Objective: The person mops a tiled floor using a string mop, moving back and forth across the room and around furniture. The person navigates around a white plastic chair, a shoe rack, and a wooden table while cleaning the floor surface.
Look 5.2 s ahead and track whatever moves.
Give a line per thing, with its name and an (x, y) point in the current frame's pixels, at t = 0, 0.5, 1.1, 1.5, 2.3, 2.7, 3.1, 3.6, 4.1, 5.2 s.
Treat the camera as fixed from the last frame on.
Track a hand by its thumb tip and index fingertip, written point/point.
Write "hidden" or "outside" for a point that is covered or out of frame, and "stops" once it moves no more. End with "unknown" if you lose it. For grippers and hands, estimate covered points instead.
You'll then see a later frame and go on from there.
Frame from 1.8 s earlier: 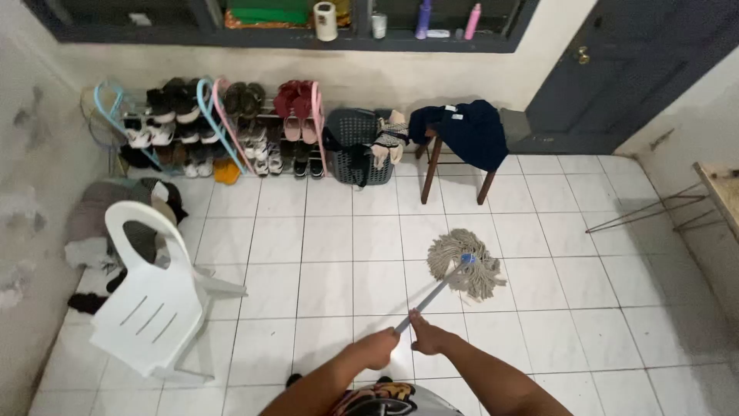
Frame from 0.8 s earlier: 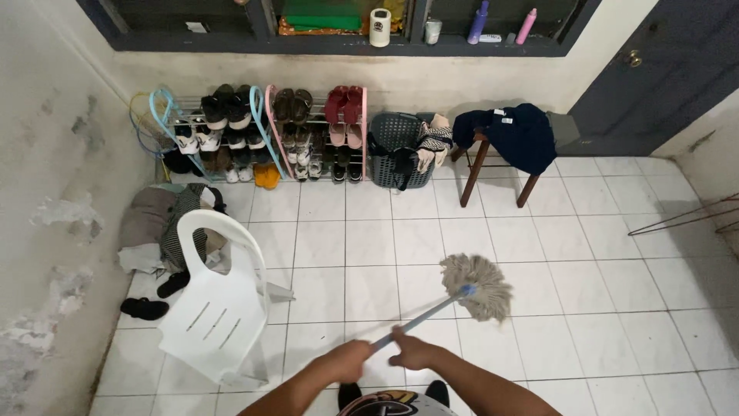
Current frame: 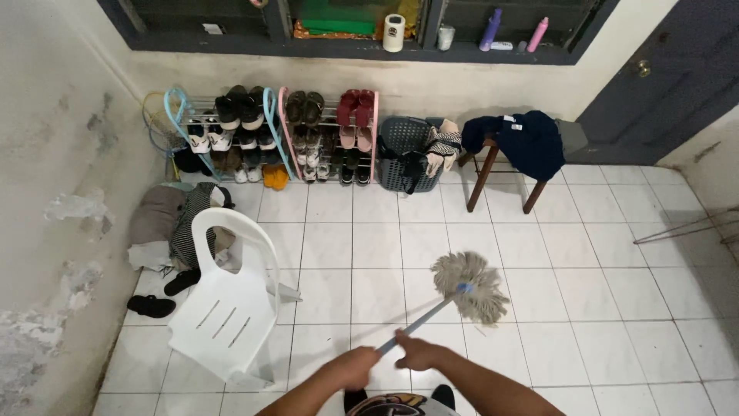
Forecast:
string mop with grey handle: (462, 289) (464, 280) (455, 290) (480, 286) (566, 274) (575, 270) (561, 255) (571, 235) (586, 235) (647, 215)
left hand: (359, 373)/(370, 371) (371, 373)/(381, 370) (340, 371)/(352, 373) (359, 363)/(374, 367) (460, 332)/(467, 334) (478, 338)/(482, 341) (446, 329)/(457, 315) (474, 304)/(476, 299) (475, 284)/(488, 283) (559, 295)/(562, 296)
right hand: (399, 367)/(397, 336) (409, 368)/(400, 333) (386, 375)/(383, 339) (404, 364)/(403, 330) (484, 356)/(483, 334) (498, 344)/(494, 316) (483, 327)/(477, 286) (500, 310)/(493, 283) (513, 294)/(489, 273) (580, 299)/(560, 275)

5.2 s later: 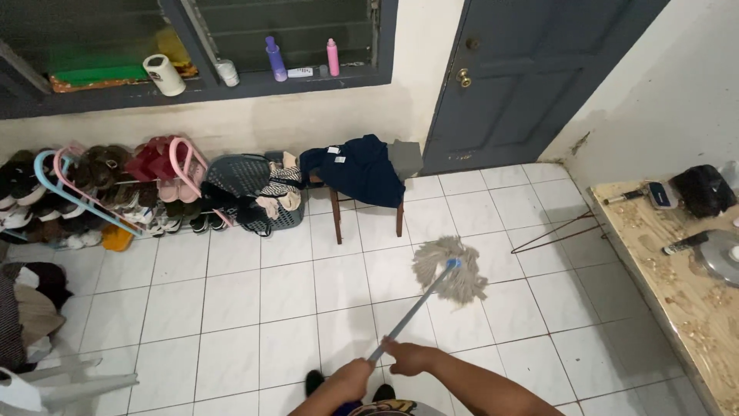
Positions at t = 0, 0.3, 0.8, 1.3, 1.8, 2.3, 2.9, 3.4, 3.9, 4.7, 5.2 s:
string mop with grey handle: (453, 265) (444, 267) (469, 246) (482, 271) (514, 269) (503, 283) (421, 329) (236, 323) (199, 243) (188, 289) (160, 303)
left hand: (360, 380)/(369, 376) (344, 375)/(349, 378) (376, 358)/(386, 351) unknown
right hand: (393, 373)/(381, 344) (379, 377)/(363, 347) (408, 355)/(398, 321) (452, 394)/(426, 356) (485, 391)/(464, 359) (476, 403)/(453, 367) outside outside (283, 342)/(259, 322) (261, 391)/(250, 366) (253, 410)/(235, 381)

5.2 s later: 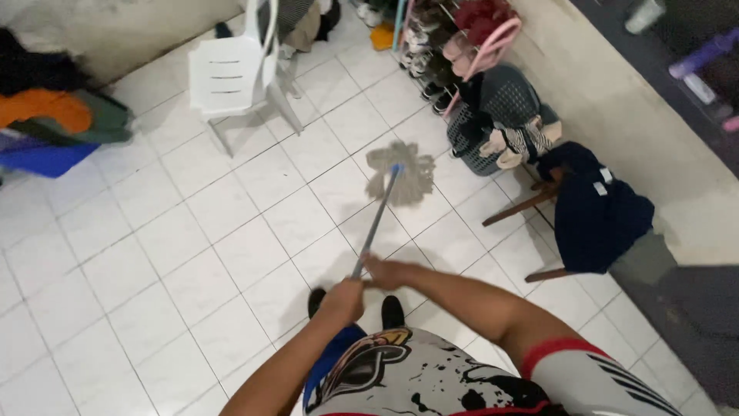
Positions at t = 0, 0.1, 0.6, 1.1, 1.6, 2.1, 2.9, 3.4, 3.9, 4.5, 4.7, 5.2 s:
string mop with grey handle: (396, 170) (402, 156) (377, 173) (379, 131) (388, 160) (409, 147) (417, 186) (391, 187) (351, 200) (270, 187) (271, 182) (262, 166)
left hand: (360, 298)/(364, 290) (369, 282)/(371, 274) (305, 320)/(313, 303) (338, 268)/(335, 254) (335, 276)/(337, 264) (340, 279)/(340, 269) (375, 298)/(375, 274) (381, 293)/(390, 292) (400, 299)/(405, 286) (365, 259)/(362, 249) (366, 249)/(365, 240) (399, 213)/(394, 205)
right hand: (357, 286)/(361, 257) (366, 270)/(370, 239) (317, 314)/(324, 275) (351, 245)/(345, 232) (364, 227)/(366, 222) (364, 246)/(361, 223) (386, 268)/(384, 257) (365, 315)/(379, 297) (400, 298)/(401, 303) (400, 261)/(394, 272) (401, 256)/(393, 267) (448, 200)/(441, 222)

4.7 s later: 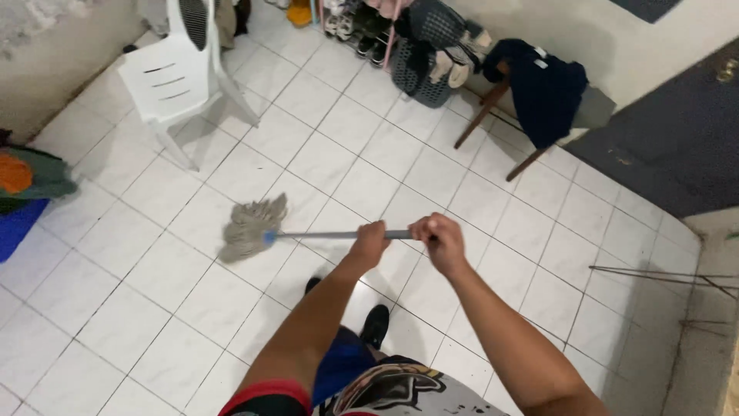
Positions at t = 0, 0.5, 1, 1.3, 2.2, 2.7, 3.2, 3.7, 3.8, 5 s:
string mop with grey handle: (271, 236) (255, 226) (259, 187) (248, 273) (237, 239) (274, 197) (252, 175) (232, 93) (233, 116) (339, 191)
left hand: (387, 242)/(381, 235) (395, 193)/(387, 189) (373, 181)/(363, 177) (363, 212)/(356, 211) (363, 198)/(354, 192) (380, 197)/(374, 194) (369, 180)/(363, 173) (354, 142)/(348, 135) (360, 163)/(356, 157) (407, 267)/(402, 264)
right hand: (428, 221)/(427, 235) (436, 148)/(441, 170) (385, 167)/(397, 181) (376, 180)/(388, 188) (385, 170)/(388, 185) (390, 184)/(407, 205) (380, 166)/(395, 185) (367, 137)/(383, 158) (377, 162)/(385, 181) (393, 273)/(401, 294)

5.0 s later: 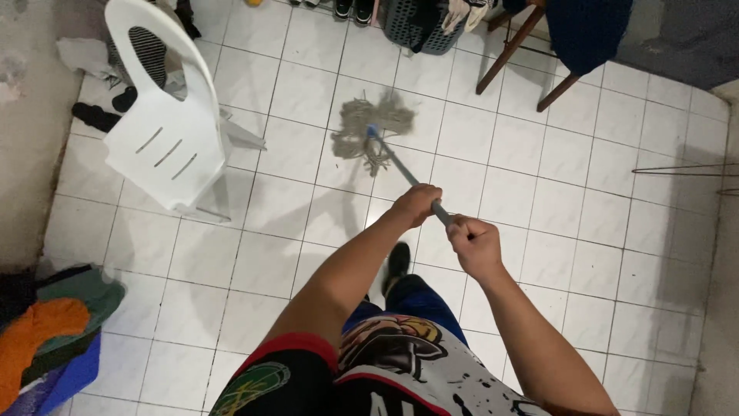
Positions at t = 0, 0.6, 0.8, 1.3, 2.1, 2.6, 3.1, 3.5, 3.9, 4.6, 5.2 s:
string mop with grey handle: (372, 133) (365, 136) (380, 133) (324, 100) (333, 59) (328, 56) (434, 84) (407, 70) (396, 69) (381, 75) (473, 96)
left hand: (439, 209)/(435, 207) (447, 220)/(442, 213) (457, 217)/(450, 216) (422, 186)/(420, 185) (414, 138)/(406, 139) (394, 161)/(396, 153) (461, 185)/(458, 176) (467, 167)/(460, 166) (463, 160)/(463, 154) (465, 154)/(462, 155) (470, 192)/(471, 187)
right hand: (447, 229)/(458, 251) (477, 230)/(475, 254) (490, 217)/(484, 250) (456, 181)/(450, 195) (434, 137)/(426, 151) (411, 144)/(406, 158) (460, 159)/(449, 173) (487, 138)/(483, 160) (493, 135)/(484, 147) (509, 117)/(508, 131) (475, 177)/(467, 192)

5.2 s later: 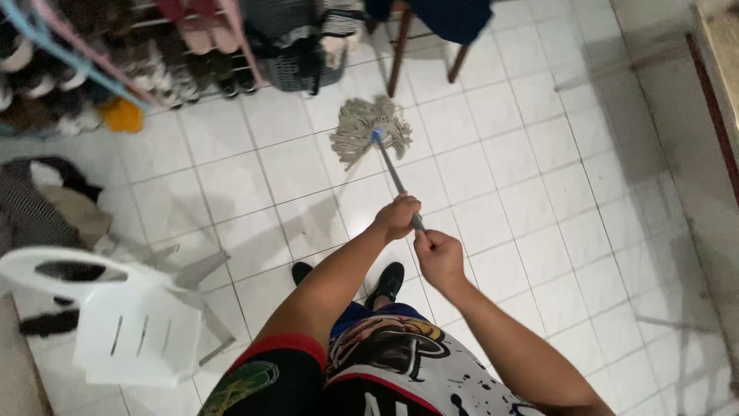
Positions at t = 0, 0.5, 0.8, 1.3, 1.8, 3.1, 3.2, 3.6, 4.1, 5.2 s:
string mop with grey handle: (376, 136) (330, 135) (413, 159) (468, 165) (470, 183) (549, 254) (550, 239) (502, 117) (522, 197) (477, 128)
left hand: (416, 222)/(414, 216) (393, 228)/(392, 221) (436, 254)/(440, 247) (457, 267)/(460, 262) (470, 274)/(471, 271) (492, 313)/(493, 307) (490, 310)/(491, 303) (462, 244)/(466, 239) (451, 283)/(459, 279) (442, 242)/(449, 236)
right hand: (421, 235)/(421, 254) (417, 251)/(416, 260) (460, 275)/(450, 293) (492, 309)/(484, 332) (503, 303)/(493, 328) (506, 311)/(497, 333) (509, 313)/(498, 336) (501, 277)/(485, 297) (488, 260)/(467, 280) (500, 235)/(473, 257)

